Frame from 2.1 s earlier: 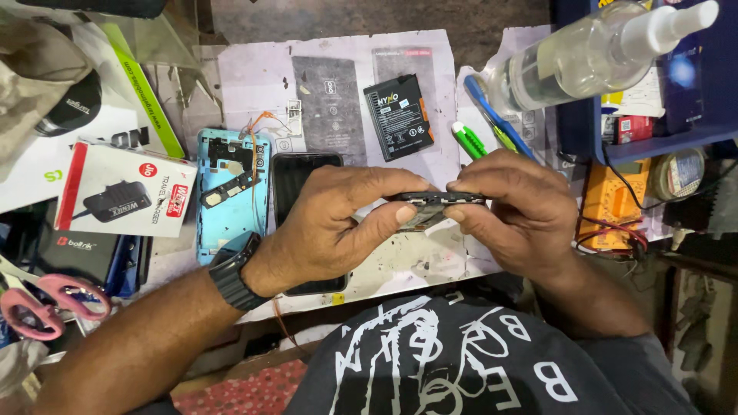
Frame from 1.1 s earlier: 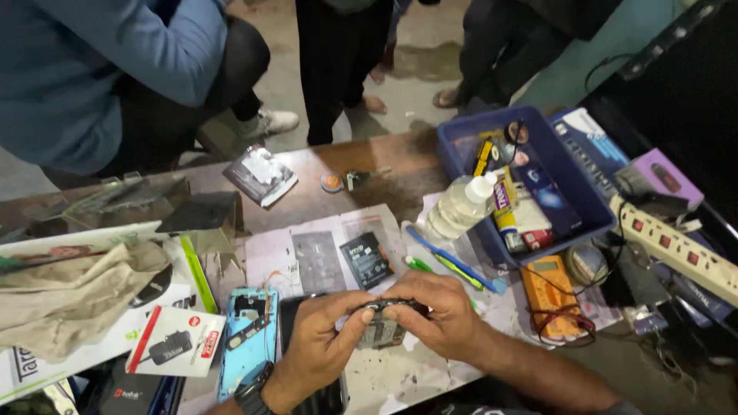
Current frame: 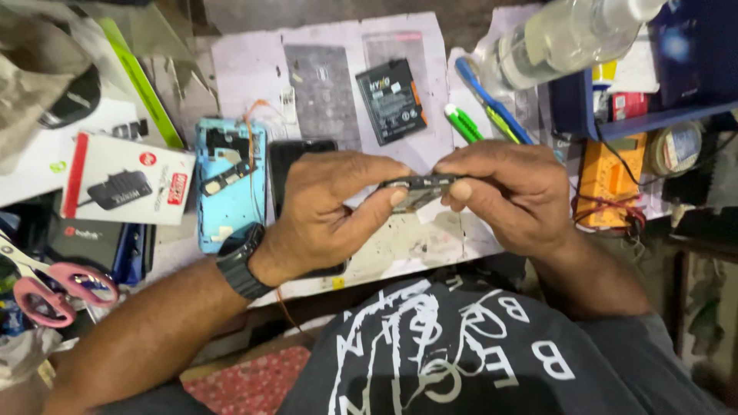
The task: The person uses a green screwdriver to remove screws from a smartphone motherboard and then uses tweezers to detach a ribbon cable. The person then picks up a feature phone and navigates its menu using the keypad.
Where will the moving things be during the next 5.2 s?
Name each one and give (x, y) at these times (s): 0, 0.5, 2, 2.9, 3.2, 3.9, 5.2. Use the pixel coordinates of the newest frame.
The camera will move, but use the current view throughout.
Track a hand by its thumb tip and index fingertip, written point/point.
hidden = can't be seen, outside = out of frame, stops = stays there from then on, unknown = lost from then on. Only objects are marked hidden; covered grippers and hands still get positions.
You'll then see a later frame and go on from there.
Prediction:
opened smartphone frame with motherboard: (416, 193) (411, 194) (404, 215) (416, 226) (419, 230) (417, 247) (417, 247)
green precision screwdriver: (500, 124) (500, 124) (500, 124) (500, 124) (500, 124) (501, 134) (469, 157)
left hand: (399, 199)/(404, 179) (398, 183)/(404, 169) (386, 168)/(387, 156) (410, 299)/(410, 231) (413, 294)/(411, 225) (406, 295)/(412, 213) (423, 298)/(428, 198)
right hand: (456, 187)/(445, 170) (446, 179)/(436, 164) (437, 170)/(426, 171) (426, 168)/(429, 176) (422, 168)/(433, 164) (527, 182)/(537, 167) (516, 192)/(496, 163)

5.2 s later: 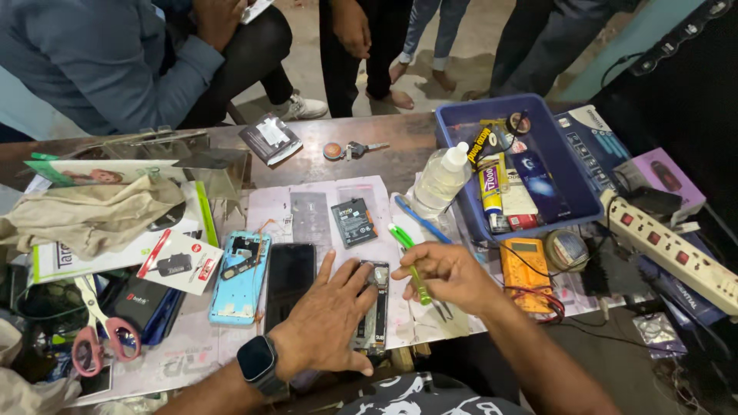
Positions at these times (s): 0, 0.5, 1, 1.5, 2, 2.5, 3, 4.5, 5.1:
green precision screwdriver: (419, 282) (534, 262) (441, 278) (418, 268) (347, 274) (350, 295) (351, 297) (432, 302) (389, 324)
left hand: (369, 374)/(369, 288) (365, 379)/(354, 284) (228, 338)/(231, 324) (200, 326)/(192, 324) (185, 324)/(178, 323) (183, 325)/(176, 321) (192, 326)/(188, 314) (297, 326)/(286, 320) (307, 317)/(296, 314)
right hand: (430, 284)/(411, 263) (480, 284)/(481, 247) (354, 300)/(354, 274) (331, 289)/(321, 260) (271, 297)/(259, 271) (265, 316)/(248, 288) (272, 317)/(256, 286) (348, 293)/(347, 253) (341, 303)/(342, 260)

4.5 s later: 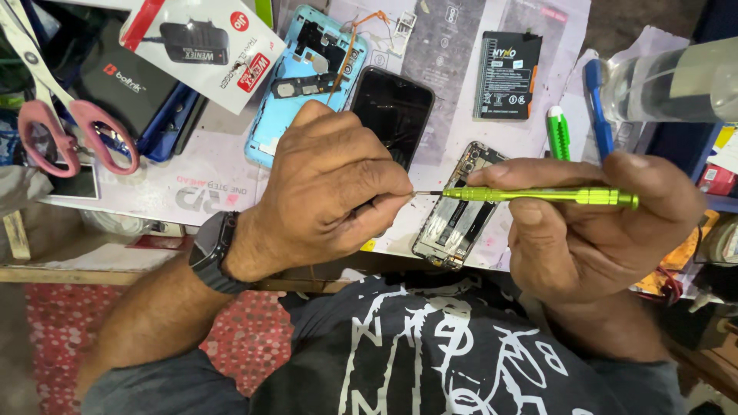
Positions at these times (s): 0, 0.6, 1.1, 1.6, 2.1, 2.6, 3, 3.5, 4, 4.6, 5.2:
green precision screwdriver: (536, 195) (521, 188) (596, 199) (561, 190) (544, 182) (533, 177) (536, 178) (530, 175) (508, 173) (508, 171) (506, 167)
left hand: (407, 196)/(402, 190) (427, 191)/(420, 183) (434, 201)/(441, 173) (488, 301)/(489, 220) (497, 280)/(470, 206) (492, 284)/(475, 201) (492, 283)/(478, 202) (493, 286)/(476, 205) (489, 288)/(477, 206) (491, 290)/(473, 212) (491, 293)/(473, 214)
right hand: (527, 195)/(620, 149) (498, 199)/(590, 152) (582, 194)/(688, 178) (559, 195)/(622, 187) (542, 190)/(598, 172) (530, 181)/(581, 161) (535, 179)/(587, 164) (527, 179)/(577, 159) (504, 182)/(529, 153) (507, 184)/(533, 155) (512, 175)/(532, 146)

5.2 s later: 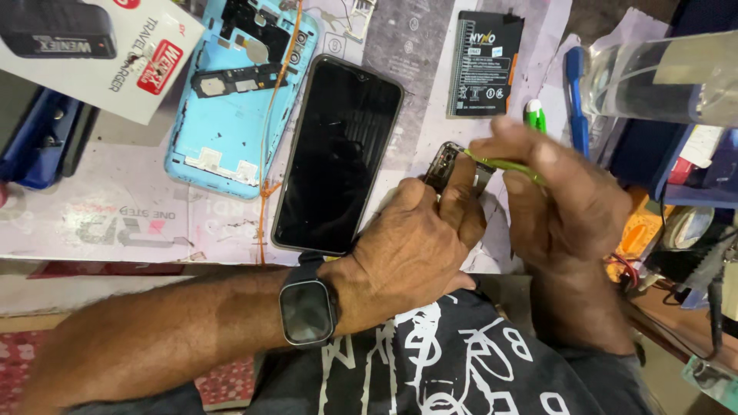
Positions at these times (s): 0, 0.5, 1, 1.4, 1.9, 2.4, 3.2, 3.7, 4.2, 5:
opened smartphone frame with motherboard: (442, 199) (446, 201) (448, 200) (447, 197) (446, 212) hidden hidden (498, 226) stops
green precision screwdriver: (502, 165) (500, 169) (501, 162) (490, 158) (544, 168) (231, 154) (252, 125) (674, 170) (614, 182) (642, 217)
left hand: (467, 289)/(450, 205) (471, 285)/(463, 192) (470, 286)/(462, 189) (469, 282)/(464, 185) (472, 292)/(466, 214) (474, 249)/(475, 210) (480, 262)/(480, 215) (482, 254)/(468, 224) (509, 215)/(520, 191) (496, 207)/(506, 200)
right hand: (505, 172)/(537, 142) (498, 168)/(533, 147) (490, 166)/(525, 150) (491, 157)/(522, 141) (467, 149)/(497, 109) (239, 137)/(192, 110) (253, 119)/(239, 75) (705, 168)/outside (647, 177)/(681, 126) (657, 213)/(728, 171)

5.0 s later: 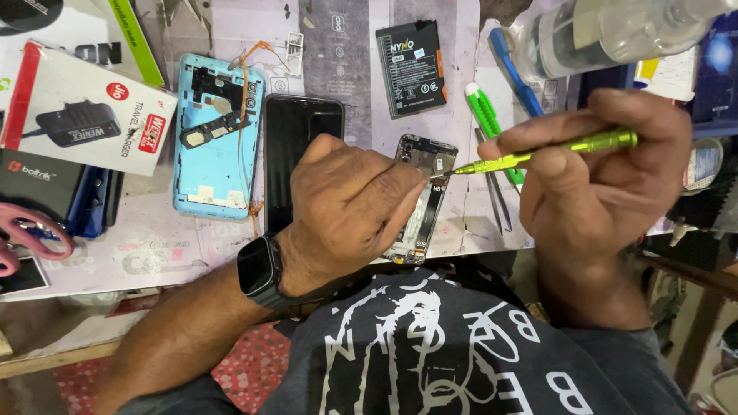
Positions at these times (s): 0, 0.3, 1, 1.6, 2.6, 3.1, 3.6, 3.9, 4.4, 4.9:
opened smartphone frame with motherboard: (417, 201) (417, 201) (417, 201) (421, 185) (420, 194) stops
green precision screwdriver: (540, 156) (536, 164) (529, 167) (559, 176) (526, 168) (528, 167) (501, 165) (498, 164) (493, 161) (491, 163)
left hand: (423, 181)/(418, 171) (422, 181)/(417, 171) (421, 182)/(416, 174) (438, 262)/(445, 183) (448, 274)/(445, 175) (441, 276)/(447, 178) (415, 277)/(445, 175) (413, 256)/(447, 176) (412, 263)/(447, 176) (409, 257)/(446, 175)
right hand: (551, 147)/(599, 90) (541, 170)/(588, 122) (530, 167)/(582, 116) (553, 176)/(618, 149) (519, 167)/(565, 148) (519, 167)/(565, 148) (496, 173)/(522, 147) (493, 181)/(519, 155) (487, 172)/(500, 149) (503, 171)/(521, 151)

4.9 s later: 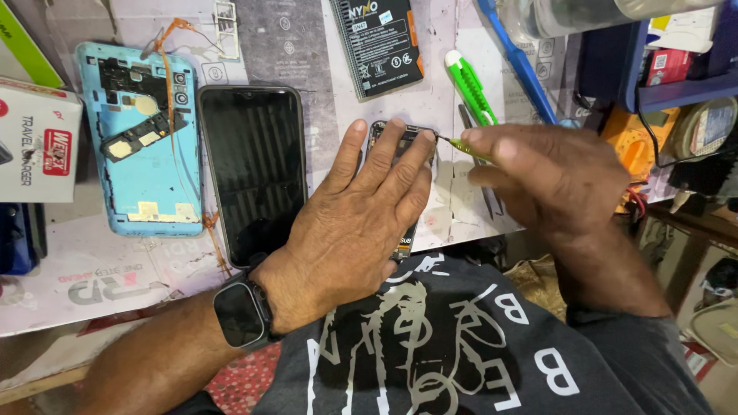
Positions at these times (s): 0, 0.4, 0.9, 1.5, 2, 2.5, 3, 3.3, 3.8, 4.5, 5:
green precision screwdriver: (470, 150) (478, 143) (472, 140) (508, 110) (117, 186) (125, 156) (458, 108) (458, 164) (470, 174) (493, 158) (483, 158)
left hand: (391, 253)/(424, 162) (390, 248)/(426, 163) (389, 257)/(419, 160) (384, 243)/(419, 170) (430, 284)/(431, 262) (423, 284)/(417, 286) (301, 148)/(280, 130) (346, 164)/(325, 133) (333, 152)/(328, 148) (354, 160)/(338, 158) (350, 157)/(336, 160)
right hand: (485, 157)/(502, 137) (486, 154)/(504, 130) (459, 160)/(480, 132) (491, 110)/(495, 85) (122, 177)/(15, 140) (129, 152)/(54, 105) (463, 96)/(539, 3) (463, 170)/(556, 140) (469, 170)/(578, 127) (490, 159)/(623, 75) (476, 154)/(597, 73)

